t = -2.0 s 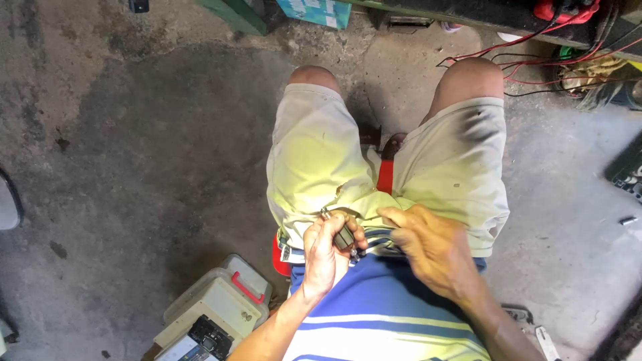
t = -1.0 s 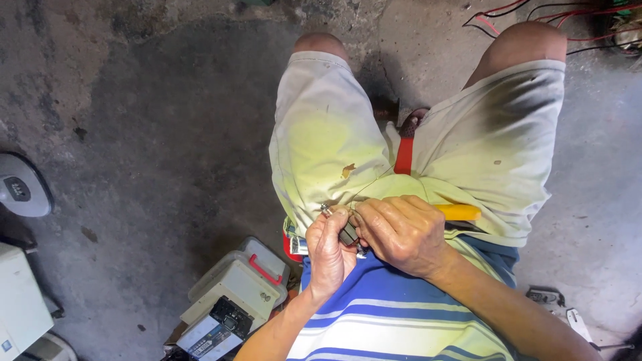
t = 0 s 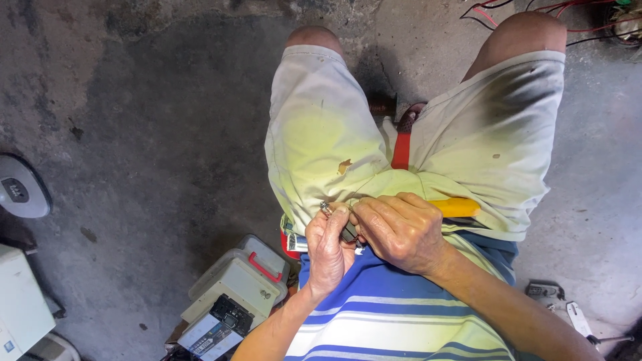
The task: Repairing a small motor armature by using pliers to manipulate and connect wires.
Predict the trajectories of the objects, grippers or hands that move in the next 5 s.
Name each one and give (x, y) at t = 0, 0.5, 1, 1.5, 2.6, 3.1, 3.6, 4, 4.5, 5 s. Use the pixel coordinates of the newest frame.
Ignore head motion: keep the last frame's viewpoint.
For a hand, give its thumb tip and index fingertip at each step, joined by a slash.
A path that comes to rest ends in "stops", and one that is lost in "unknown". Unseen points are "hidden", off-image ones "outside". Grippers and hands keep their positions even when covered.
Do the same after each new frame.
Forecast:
yellow-handled pliers: (444, 209) (444, 208) (444, 208) (445, 208) (446, 207) (445, 206) (455, 197) (450, 194) (449, 189) (455, 200)
right hand: (354, 215)/(355, 208) (355, 213)/(356, 207) (355, 211)/(358, 207) (356, 210)/(356, 204) (357, 211)/(358, 206) (357, 211)/(357, 206) (373, 193)/(361, 190) (371, 210)/(368, 213) (364, 188)/(369, 197) (369, 214)/(365, 202)

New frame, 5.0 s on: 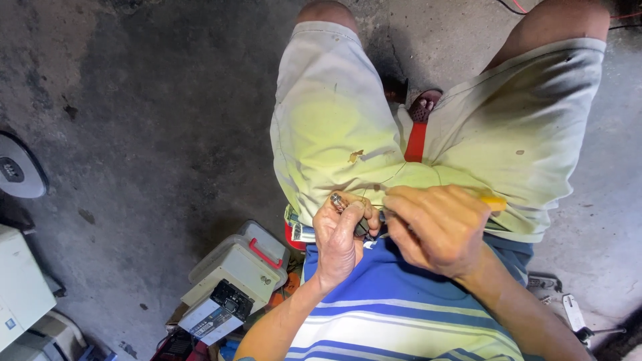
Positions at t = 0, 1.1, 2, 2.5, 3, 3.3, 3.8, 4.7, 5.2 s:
yellow-handled pliers: (483, 204) (465, 205) (468, 206) (469, 207) (468, 205) (469, 204) (469, 206) (470, 206) (481, 196)
right hand: (387, 214)/(382, 201) (369, 199)/(372, 196) (373, 203)/(374, 199) (373, 205)/(375, 202) (373, 203)/(374, 200) (375, 205)/(378, 205) (377, 200)/(377, 200) (375, 203)/(378, 203) (393, 197)/(387, 189)

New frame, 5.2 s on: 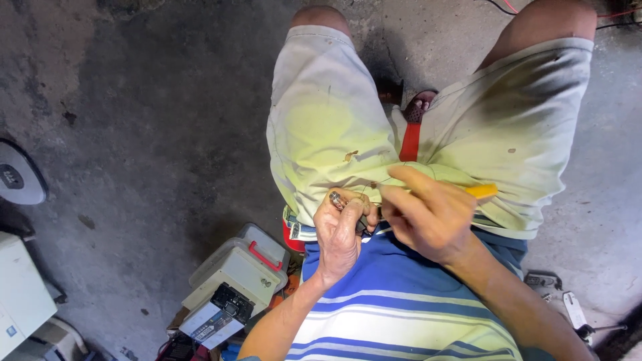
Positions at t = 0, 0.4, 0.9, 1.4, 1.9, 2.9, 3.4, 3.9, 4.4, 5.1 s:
yellow-handled pliers: (472, 193) (465, 189) (466, 185) (460, 203) (459, 200) (462, 200) stops
right hand: (387, 196)/(381, 187) (384, 206)/(376, 208) (371, 189)/(370, 164) (370, 202)/(367, 194) (367, 198)/(368, 195) (368, 198)/(370, 195) (369, 201)/(373, 201) stops

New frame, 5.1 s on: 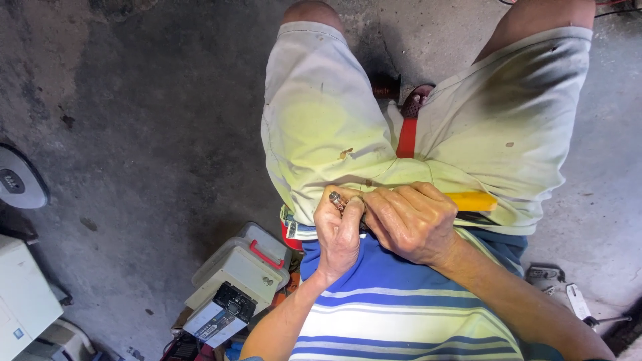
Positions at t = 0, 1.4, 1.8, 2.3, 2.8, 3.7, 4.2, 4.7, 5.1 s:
yellow-handled pliers: (460, 202) (460, 202) (459, 200) (478, 193) (471, 186) (461, 201) (457, 201) (457, 201) (462, 203)
right hand: (364, 200)/(368, 198) (366, 199)/(368, 197) (366, 199)/(369, 198) (387, 201)/(380, 189) (378, 213)/(374, 206) (368, 203)/(364, 195) stops

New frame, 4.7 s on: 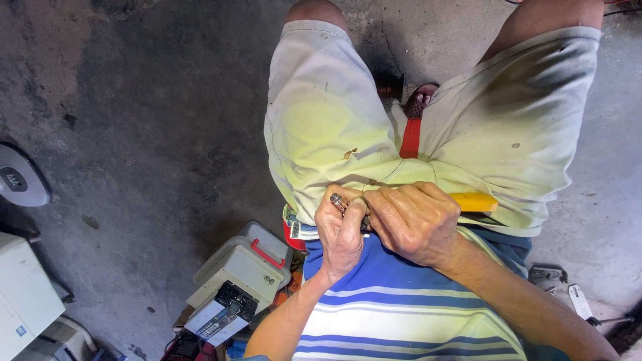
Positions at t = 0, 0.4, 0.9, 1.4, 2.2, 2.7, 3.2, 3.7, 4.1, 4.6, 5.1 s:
yellow-handled pliers: (462, 203) (468, 204) (469, 203) (467, 205) (465, 206) (465, 205) (467, 211) (468, 210) (476, 196) (474, 191) (479, 207)
right hand: (367, 202)/(368, 194) (371, 200)/(372, 192) (371, 204)/(374, 199) (370, 203)/(372, 194) (370, 201)/(373, 196) (371, 201)/(373, 195) (373, 202)/(375, 194) (373, 201)/(377, 195) (380, 192)/(370, 183) (379, 186)/(378, 186) (381, 204)/(374, 194)

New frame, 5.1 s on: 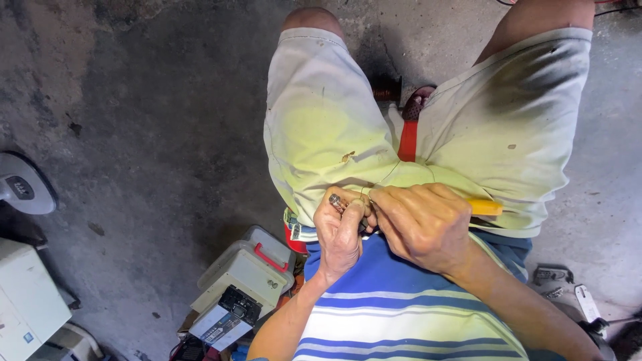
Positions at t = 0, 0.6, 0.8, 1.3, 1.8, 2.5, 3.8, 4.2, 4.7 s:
yellow-handled pliers: (475, 207) (463, 207) (463, 207) (464, 208) (467, 206) (467, 206) (477, 191) (472, 179) (466, 177)
right hand: (378, 205)/(371, 195) (371, 200)/(370, 196) (370, 198)/(369, 193) (371, 199)/(372, 195) (369, 203)/(373, 199) (372, 206)/(373, 199) (381, 202)/(375, 199) (371, 208)/(398, 213) (371, 187)/(369, 176)

